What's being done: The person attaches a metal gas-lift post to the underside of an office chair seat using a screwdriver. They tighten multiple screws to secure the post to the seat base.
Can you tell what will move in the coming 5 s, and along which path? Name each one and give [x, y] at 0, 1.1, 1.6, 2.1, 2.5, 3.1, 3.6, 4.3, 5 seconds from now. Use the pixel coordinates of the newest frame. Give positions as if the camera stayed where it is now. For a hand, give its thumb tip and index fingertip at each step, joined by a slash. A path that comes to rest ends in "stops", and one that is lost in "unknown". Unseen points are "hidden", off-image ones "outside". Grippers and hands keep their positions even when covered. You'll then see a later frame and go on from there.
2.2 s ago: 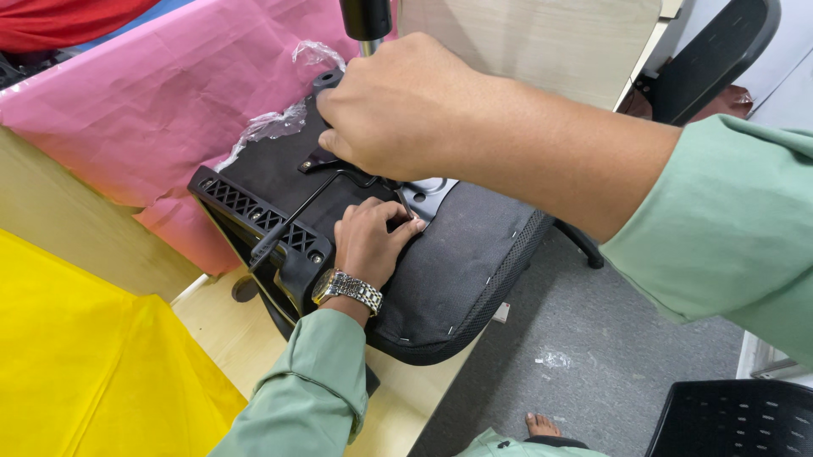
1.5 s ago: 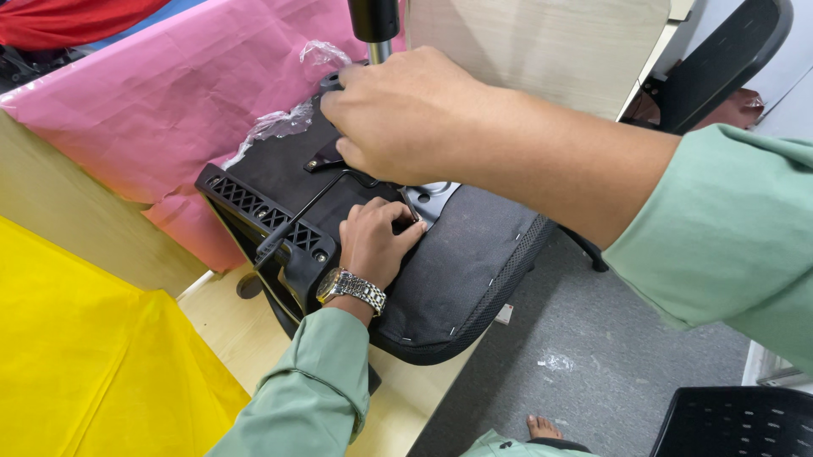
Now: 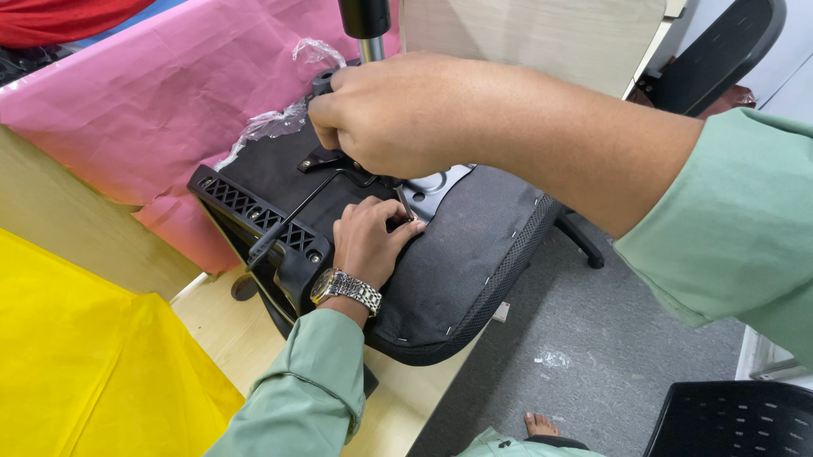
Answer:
right hand: [355, 134]/[344, 132] [341, 134]/[353, 116] [337, 128]/[343, 115] [335, 134]/[354, 117] [356, 154]/[331, 135] [350, 137]/[347, 128] [355, 143]/[338, 124] [350, 154]/[326, 130] [345, 138]/[361, 111]

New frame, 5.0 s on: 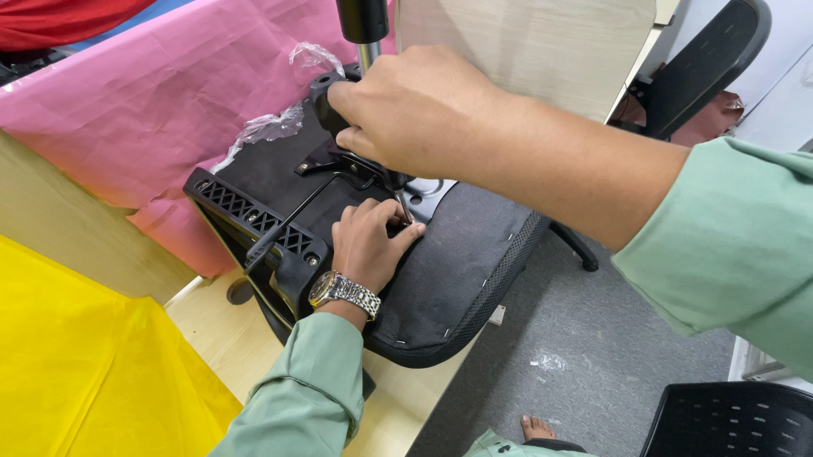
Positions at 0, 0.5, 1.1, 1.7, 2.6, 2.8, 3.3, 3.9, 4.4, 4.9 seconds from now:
right hand: [347, 140]/[364, 114] [351, 132]/[362, 121] [350, 140]/[345, 135] [355, 145]/[325, 130] [343, 137]/[348, 111] [359, 142]/[333, 115] [347, 135]/[369, 110] [355, 125]/[377, 107] [340, 147]/[347, 131] [341, 148]/[354, 139]

